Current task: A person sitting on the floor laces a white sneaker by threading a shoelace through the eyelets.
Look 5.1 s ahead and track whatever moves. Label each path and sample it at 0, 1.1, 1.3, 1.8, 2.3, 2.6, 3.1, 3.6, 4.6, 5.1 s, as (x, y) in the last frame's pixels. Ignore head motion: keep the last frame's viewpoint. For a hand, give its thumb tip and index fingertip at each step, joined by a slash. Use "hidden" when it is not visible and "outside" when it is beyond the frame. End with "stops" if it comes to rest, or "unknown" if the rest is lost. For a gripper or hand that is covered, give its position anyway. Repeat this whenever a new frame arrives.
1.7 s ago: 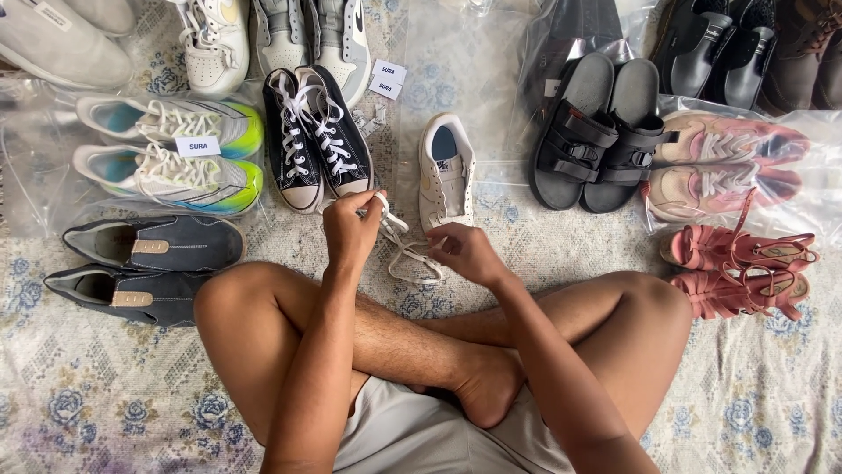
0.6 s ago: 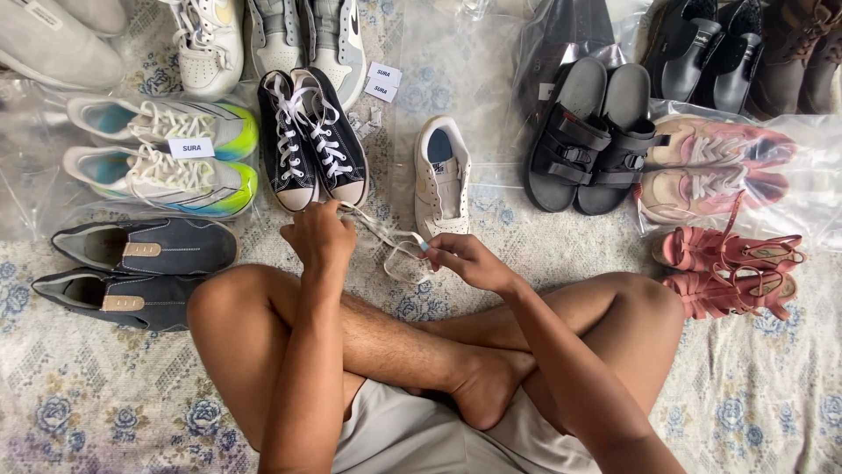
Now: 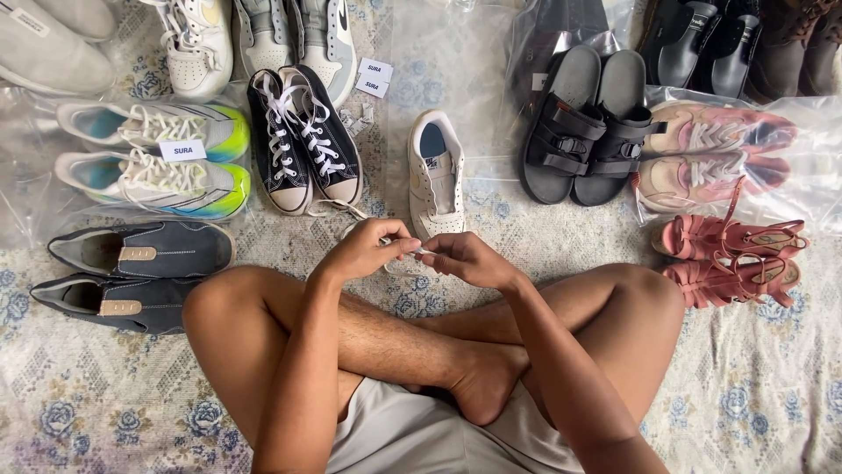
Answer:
white shoelace: (395, 248) (383, 232) (397, 237) (342, 241) (422, 221) (415, 219) (481, 244) (461, 259) (340, 235) (426, 255)
left hand: (417, 243)/(410, 253) (320, 212)/(315, 220) (306, 229)/(297, 234) (440, 260)/(436, 268) (362, 205)/(359, 226) (332, 206)/(331, 225) (429, 288)/(414, 297) (425, 288)/(418, 301) (430, 268)/(431, 279) (394, 256)/(387, 271)
right hand: (428, 261)/(424, 265) (465, 257)/(453, 271) (503, 239)/(498, 258) (452, 255)/(457, 275) (492, 230)/(490, 248) (493, 224)/(493, 230) (560, 182)/(555, 187) (532, 190)/(523, 197) (439, 279)/(427, 254) (490, 249)/(483, 240)

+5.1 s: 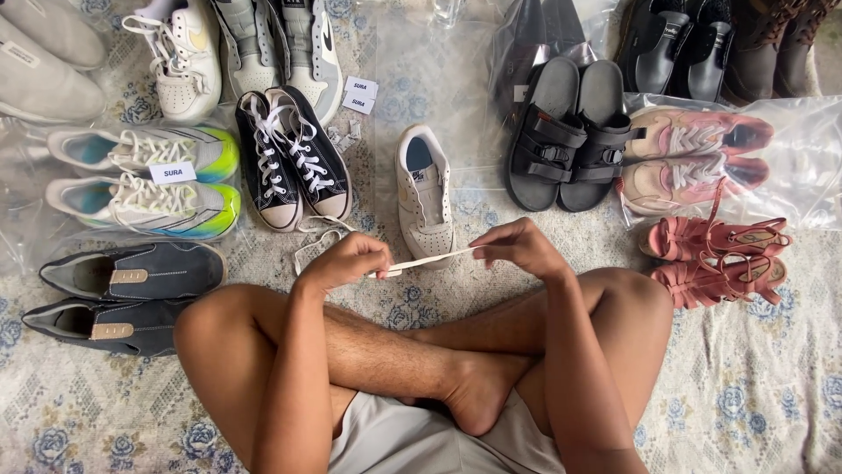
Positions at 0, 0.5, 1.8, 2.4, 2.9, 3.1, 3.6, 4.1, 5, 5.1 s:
white shoelace: (418, 262) (410, 237) (339, 247) (336, 248) (337, 246) (338, 248) (338, 250) (337, 250) (414, 214) (417, 214)
left hand: (387, 264)/(381, 280) (345, 227)/(338, 242) (443, 240)/(442, 224) (443, 240)/(445, 224) (443, 240)/(444, 223) (438, 231)/(445, 225) (436, 227)/(442, 224) (437, 230)/(439, 230) (394, 210)/(396, 207) (400, 212)/(402, 209)
right hand: (482, 255)/(475, 245) (481, 246)/(481, 240) (471, 237)/(469, 213) (456, 229)/(454, 223) (454, 228)/(452, 224) (454, 228)/(455, 215) (450, 224)/(457, 214) (446, 229)/(445, 218) (447, 229)/(435, 213) (440, 232)/(434, 212)

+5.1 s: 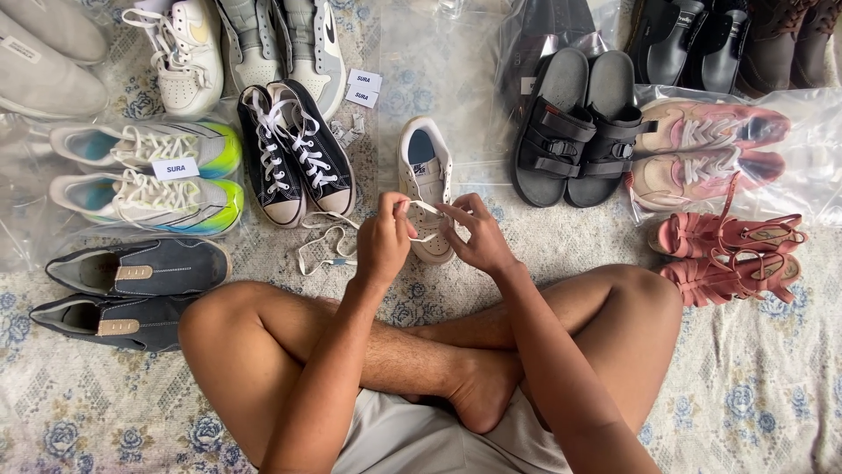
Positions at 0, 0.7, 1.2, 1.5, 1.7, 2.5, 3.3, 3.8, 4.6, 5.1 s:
white shoelace: (421, 208) (341, 243) (351, 244) (450, 195) (470, 198) (457, 226) (442, 235) (433, 226) (469, 204) (463, 229)
left hand: (404, 206)/(406, 203) (447, 236)/(441, 216) (462, 236)/(445, 217) (458, 238)/(445, 218) (457, 240)/(445, 218) (438, 238)/(446, 224) (422, 247)/(425, 237) (386, 232)/(391, 230) (431, 231)/(432, 232) (412, 247)/(413, 244)
right hand: (444, 226)/(438, 206) (447, 206)/(445, 202) (434, 168)/(432, 166) (495, 138)/(489, 132) (590, 143)/(579, 135) (487, 226)/(492, 169) (484, 214)/(499, 234) (478, 232)/(476, 227) (436, 236)/(430, 234) (510, 219)/(511, 230)

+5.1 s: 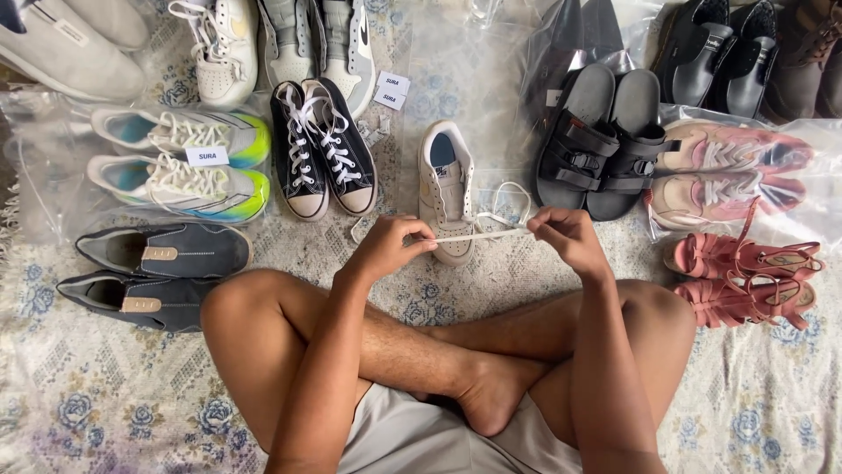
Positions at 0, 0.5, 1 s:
white shoelace: (484, 233) (498, 213) (485, 218)
left hand: (433, 247)/(433, 244) (462, 249)/(457, 245) (451, 234)/(452, 233)
right hand: (532, 226)/(531, 238) (460, 247)/(450, 244) (479, 242)/(474, 244)

